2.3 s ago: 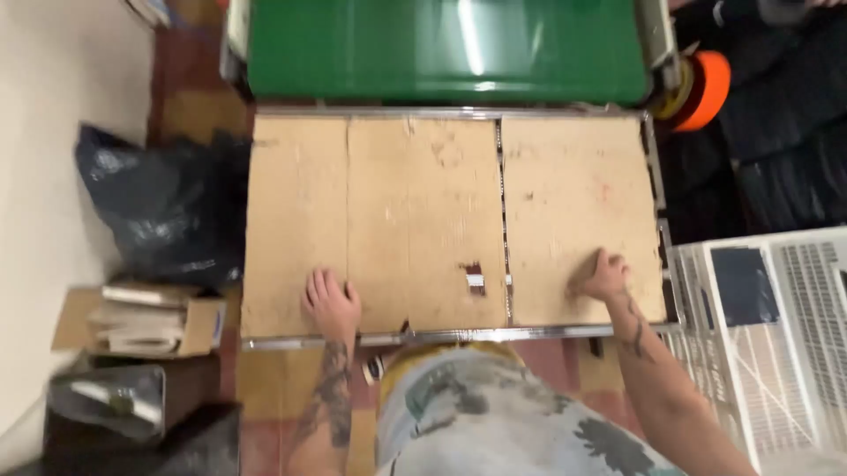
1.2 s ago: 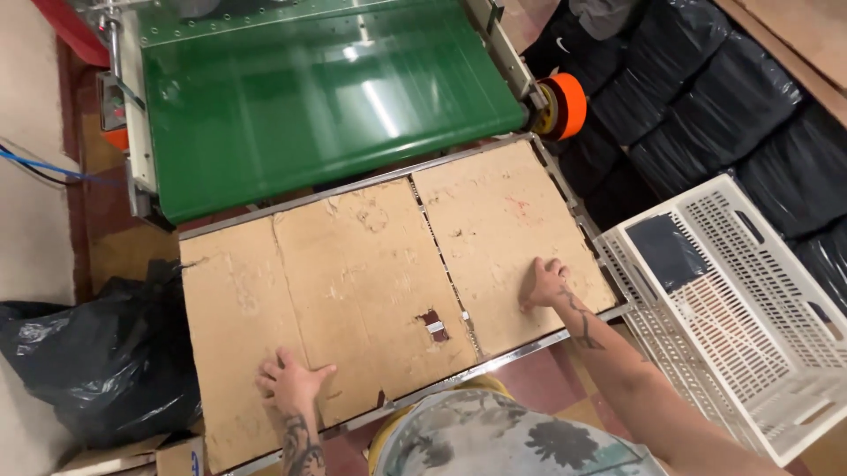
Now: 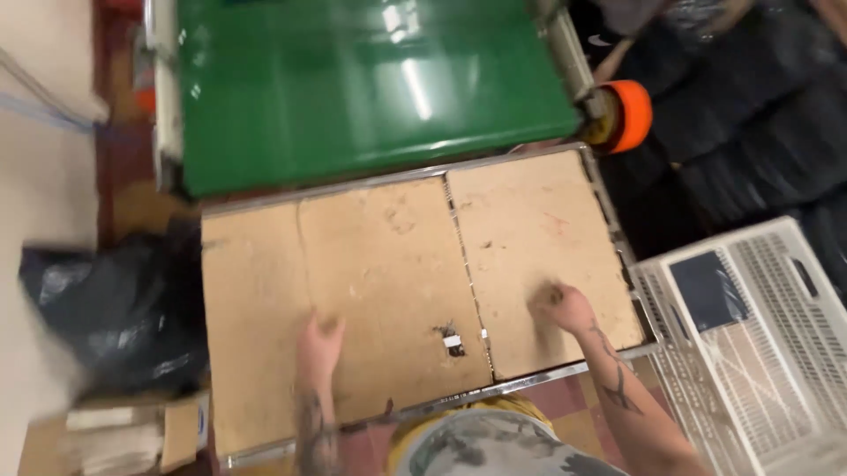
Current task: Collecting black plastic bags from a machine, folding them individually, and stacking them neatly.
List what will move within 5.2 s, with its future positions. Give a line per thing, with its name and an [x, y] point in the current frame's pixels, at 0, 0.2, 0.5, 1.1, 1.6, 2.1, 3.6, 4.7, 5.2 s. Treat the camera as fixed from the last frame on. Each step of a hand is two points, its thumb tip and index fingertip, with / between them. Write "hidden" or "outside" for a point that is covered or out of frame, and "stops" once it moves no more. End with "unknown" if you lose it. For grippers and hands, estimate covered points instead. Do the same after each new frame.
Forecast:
black plastic bag: hidden [323, 29] [323, 29] [324, 158] [313, 347] [323, 383] [297, 419] [331, 246] [351, 287]
black plastic bag: hidden [429, 14] [429, 14] [500, 151] [517, 233] stops
left hand: [341, 317]/[316, 310] [357, 244]/[348, 246] [322, 188]/[337, 191] [317, 180]/[316, 181] [328, 385]/[339, 367] [346, 401]/[361, 396] outside [279, 273]/[265, 259] [294, 308]/[307, 300]
right hand: [540, 305]/[552, 288] [514, 244]/[522, 240] [504, 144]/[494, 157] [522, 199]/[504, 203] [449, 283]/[453, 290] [397, 320]/[398, 317] [537, 431]/[524, 420] [400, 231]/[402, 210] [439, 282]/[417, 268]

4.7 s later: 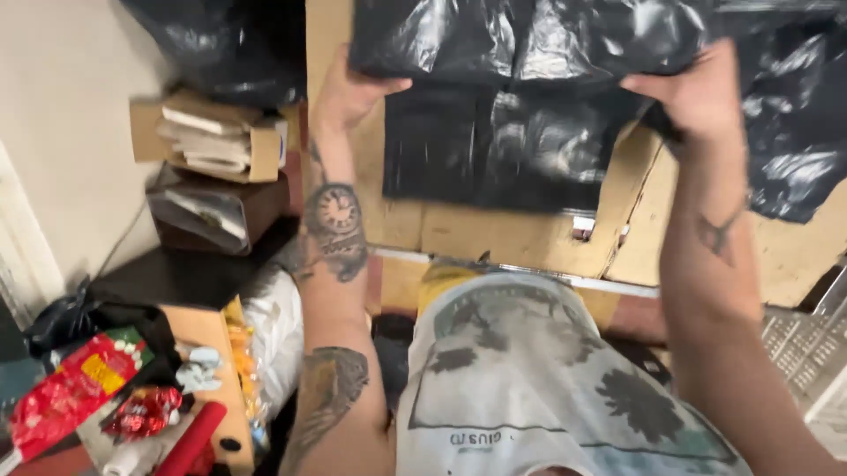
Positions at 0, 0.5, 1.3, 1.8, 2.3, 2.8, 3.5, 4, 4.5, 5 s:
black plastic bag: [516, 93] [506, 137] [520, 132] [532, 148] [538, 149] [444, 160] stops
black plastic bag: [787, 112] [787, 112] [787, 112] [787, 112] [787, 112] [787, 112] [774, 182] outside [715, 176] [713, 113]
left hand: [414, 83]/[398, 49] [415, 127]/[432, 120] [418, 169]/[411, 179] [551, 223]/[545, 204] [535, 186]/[493, 150] [630, 207]/[646, 165] [677, 276]/[767, 203] [818, 392]/[822, 392] [654, 135]/[663, 112] [684, 14]/[670, 1]
right hand: [617, 81]/[640, 41] [608, 159]/[590, 127] [451, 86]/[496, 60] [576, 213]/[570, 196] [508, 150]/[496, 94] [583, 258]/[588, 250] [722, 210]/[720, 211] [780, 261]/[782, 265] [827, 236]/[830, 242] [846, 124]/[839, 110]

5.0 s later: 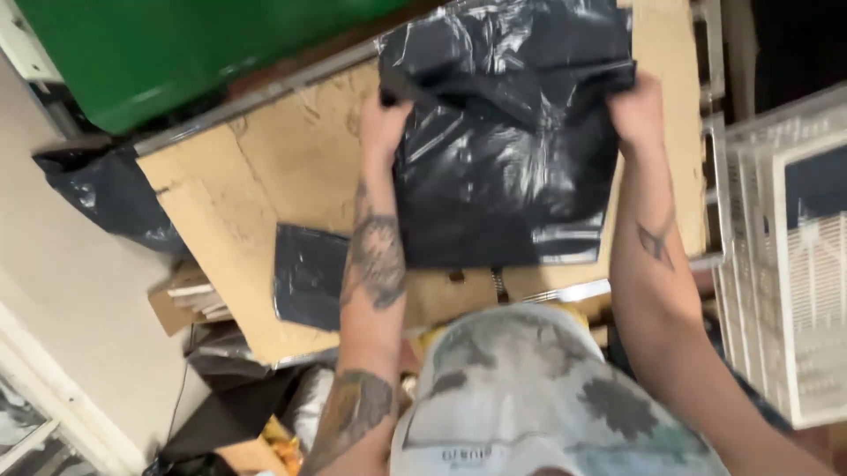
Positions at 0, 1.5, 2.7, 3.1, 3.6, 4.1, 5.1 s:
black plastic bag: [312, 275] [312, 275] [312, 275] [312, 275] [312, 275] [312, 275] [417, 348]
black plastic bag: [506, 139] [520, 193] [529, 209] [310, 305] [261, 307] [257, 290] [416, 330]
left hand: [412, 98]/[405, 88] [441, 214]/[438, 210] [514, 215]/[493, 192] [299, 314]/[296, 308] [332, 289]/[294, 273] [328, 304]/[290, 285] [419, 343]/[427, 340]

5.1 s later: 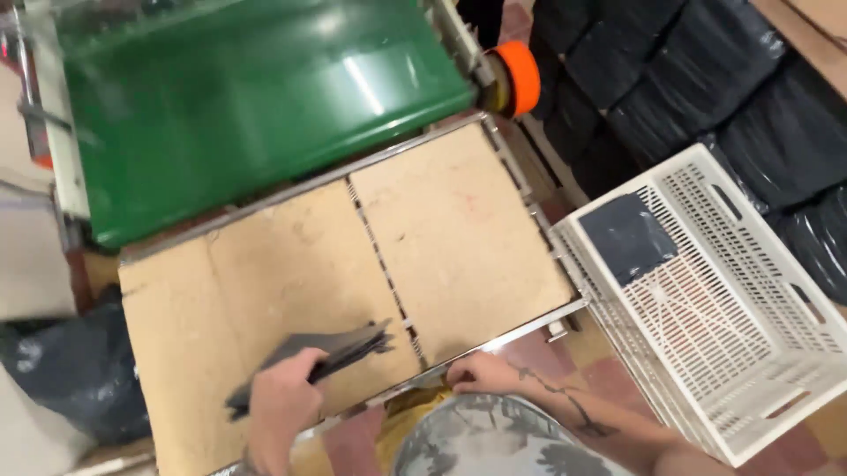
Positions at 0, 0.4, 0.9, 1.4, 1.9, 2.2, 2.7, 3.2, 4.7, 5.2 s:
black plastic bag: [318, 370] [588, 321] [764, 276] [614, 257] hidden hidden hidden hidden hidden hidden
black plastic bag: [318, 354] [593, 281] [770, 269] [614, 252] [630, 242] stops
left hand: [321, 371]/[327, 361] [600, 321]/[590, 306] [611, 283]/[609, 238] [378, 430]/[371, 424] [263, 405]/[254, 403] [257, 389]/[234, 382] [263, 379]/[238, 368] [263, 375]/[238, 367] [259, 364]/[250, 362] [255, 238]/[263, 237]
right hand: [452, 393]/[451, 384] [566, 357]/[572, 315] [802, 281]/[823, 261] [615, 279]/[626, 301] [496, 302]/[509, 271] [494, 303]/[504, 266] [472, 312]/[494, 258] [472, 318]/[491, 256] [465, 306]/[486, 269] [389, 170]/[390, 175]

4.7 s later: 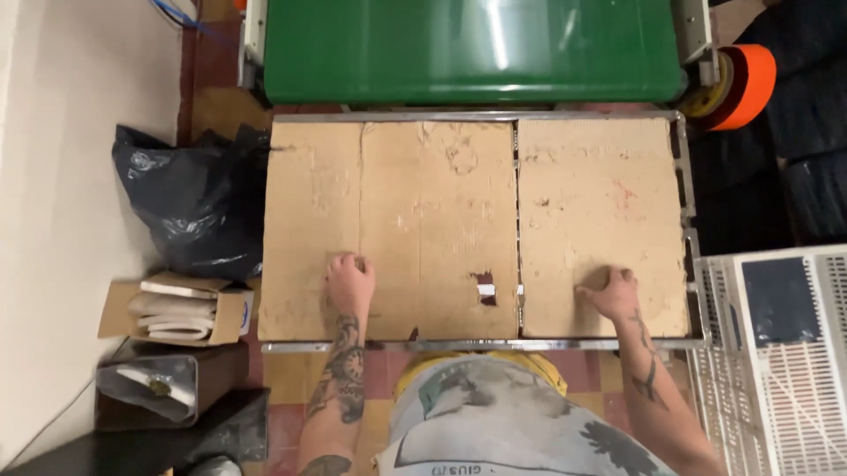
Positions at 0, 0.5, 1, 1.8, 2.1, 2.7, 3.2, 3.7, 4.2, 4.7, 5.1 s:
black plastic bag: hidden hidden [397, 108] [359, 283] [422, 253] [417, 234] [414, 240] [409, 248] [419, 248] [420, 239] [423, 241]
black plastic bag: hidden hidden [575, 74] [534, 182] stops
left hand: [369, 259]/[358, 254] [398, 141]/[403, 143] [372, 122]/[385, 117] [244, 361]/[274, 360] [332, 242]/[333, 239] [353, 210]/[350, 208] [344, 254]/[350, 260] [361, 248]/[337, 237] [350, 294]/[346, 297] [409, 277]/[409, 268] [464, 288]/[451, 279]
right hand: [578, 289]/[611, 263] [565, 127]/[560, 132] [569, 115]/[566, 115] [527, 327]/[522, 307] [498, 215]/[503, 220] [455, 184]/[459, 169] [489, 217]/[468, 213] [433, 218]/[447, 196] [365, 232]/[383, 207] unknown

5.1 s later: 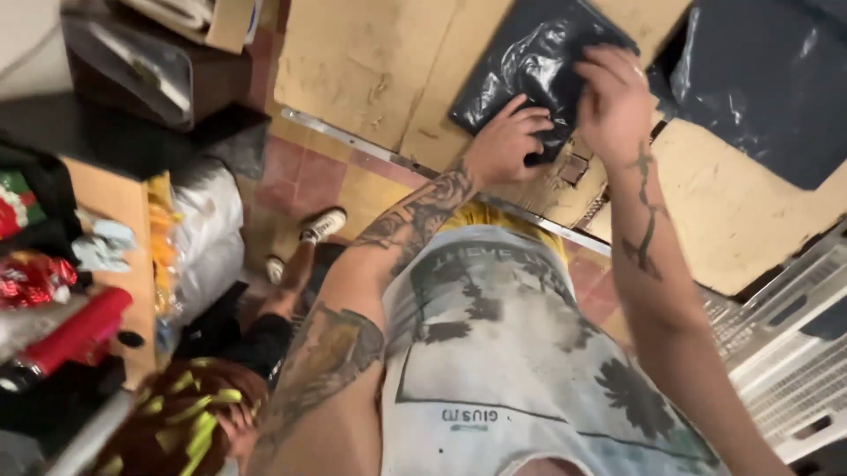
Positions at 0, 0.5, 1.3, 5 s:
black plastic bag: [540, 73] [544, 92] [408, 50] [408, 50]
black plastic bag: [761, 86] [761, 86] outside [776, 216]
left hand: [553, 163]/[541, 141] [490, 96]/[472, 65] [721, 133]/[770, 88] [642, 211]/[650, 168]
right hand: [588, 89]/[576, 68] [530, 66]/[538, 2] [547, 289]/[553, 275] unknown

